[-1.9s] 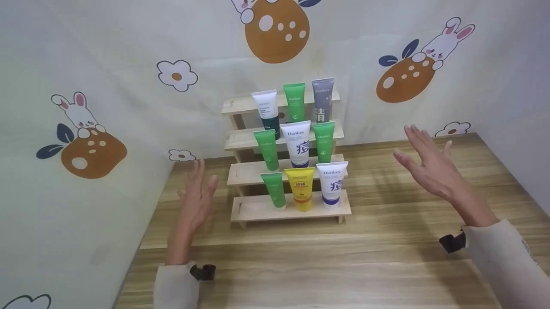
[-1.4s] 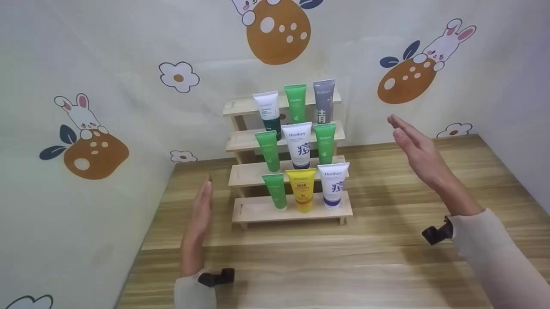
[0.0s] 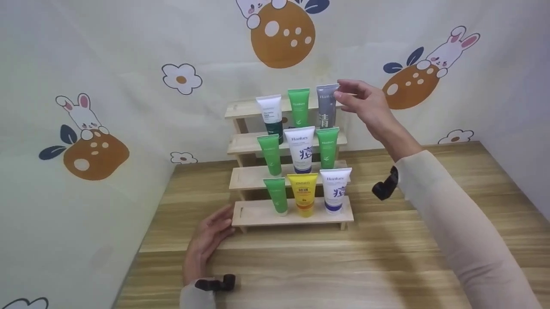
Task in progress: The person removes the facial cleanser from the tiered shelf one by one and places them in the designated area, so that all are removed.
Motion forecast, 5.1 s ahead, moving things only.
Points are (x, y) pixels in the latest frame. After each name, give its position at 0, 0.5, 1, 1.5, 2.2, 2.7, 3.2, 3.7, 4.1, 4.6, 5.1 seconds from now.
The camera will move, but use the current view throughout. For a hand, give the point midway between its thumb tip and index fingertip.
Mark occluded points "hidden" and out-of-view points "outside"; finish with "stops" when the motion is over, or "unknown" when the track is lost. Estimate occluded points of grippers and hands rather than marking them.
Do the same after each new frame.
gray cleanser tube: (327, 108) (327, 108) (327, 108) (334, 103) (367, 112) (377, 131) (377, 149) (376, 164) (374, 171) stops
right hand: (333, 90) (326, 91) (328, 96) (334, 90) (366, 94) (375, 113) (376, 130) (374, 147) (371, 156) stops

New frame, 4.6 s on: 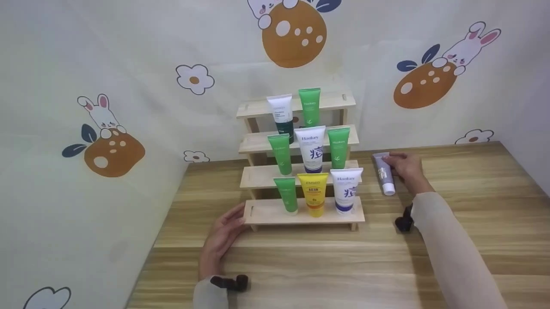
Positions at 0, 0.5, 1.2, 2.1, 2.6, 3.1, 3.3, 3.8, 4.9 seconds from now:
green cleanser tube: (310, 108) (310, 108) (310, 108) (310, 108) (310, 108) (311, 108) (310, 108) (310, 108) (331, 95)
right hand: (383, 158) (383, 160) (384, 124) (350, 91) (328, 89) (315, 97) (312, 100) (309, 98) (330, 81)

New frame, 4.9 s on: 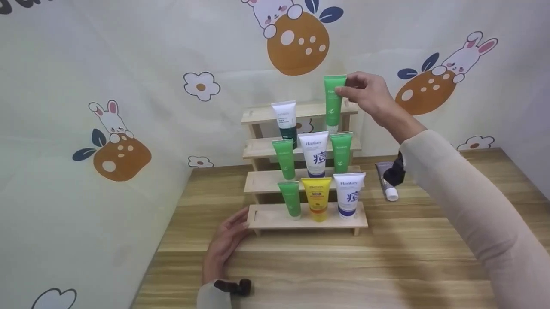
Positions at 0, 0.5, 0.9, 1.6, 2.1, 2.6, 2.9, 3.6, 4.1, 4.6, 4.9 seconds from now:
green cleanser tube: (333, 102) (369, 88) (396, 94) (409, 124) (411, 144) (409, 162) (409, 170) (408, 176) stops
right hand: (333, 88) (369, 72) (396, 75) (409, 106) (410, 126) (407, 146) (408, 153) (406, 161) (409, 165) (409, 162) (403, 142)

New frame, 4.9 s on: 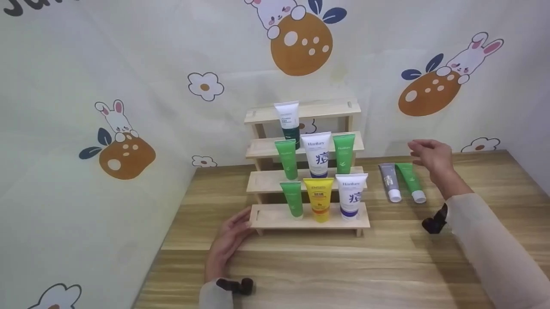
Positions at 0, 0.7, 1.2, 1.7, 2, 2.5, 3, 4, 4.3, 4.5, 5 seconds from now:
white and dark green cleanser tube: (290, 124) (290, 124) (290, 124) (290, 124) (290, 124) (290, 124) (291, 125) (326, 95) (343, 95) (354, 94) (382, 106)
right hand: (406, 143) (372, 108) (337, 98) (304, 96) (298, 99) (291, 107) (291, 111) (328, 77) (344, 76) (356, 76) (386, 86)

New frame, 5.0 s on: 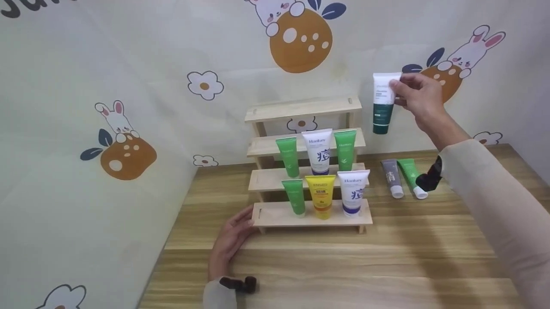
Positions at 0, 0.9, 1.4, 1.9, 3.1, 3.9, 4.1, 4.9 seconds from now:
white and dark green cleanser tube: (383, 102) (426, 139) (436, 159) (434, 170) (434, 175) stops
right hand: (387, 81) (429, 119) (438, 140) (437, 153) (435, 143) (381, 128) (370, 129) (345, 139)

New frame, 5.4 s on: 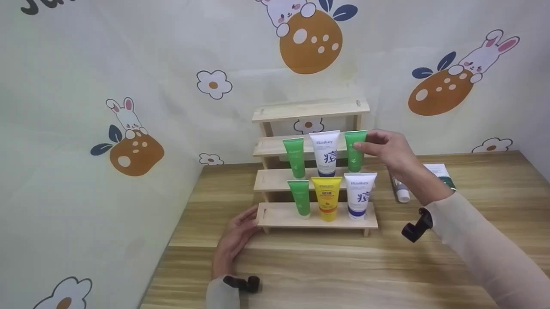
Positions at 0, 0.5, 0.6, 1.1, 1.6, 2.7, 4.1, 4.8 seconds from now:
green cleanser tube: (355, 152) (374, 147) (381, 146) (418, 149) (445, 156) (465, 176) (462, 181) hidden
right hand: (352, 143) (373, 135) (380, 134) (419, 135) (444, 139) (466, 157) unknown

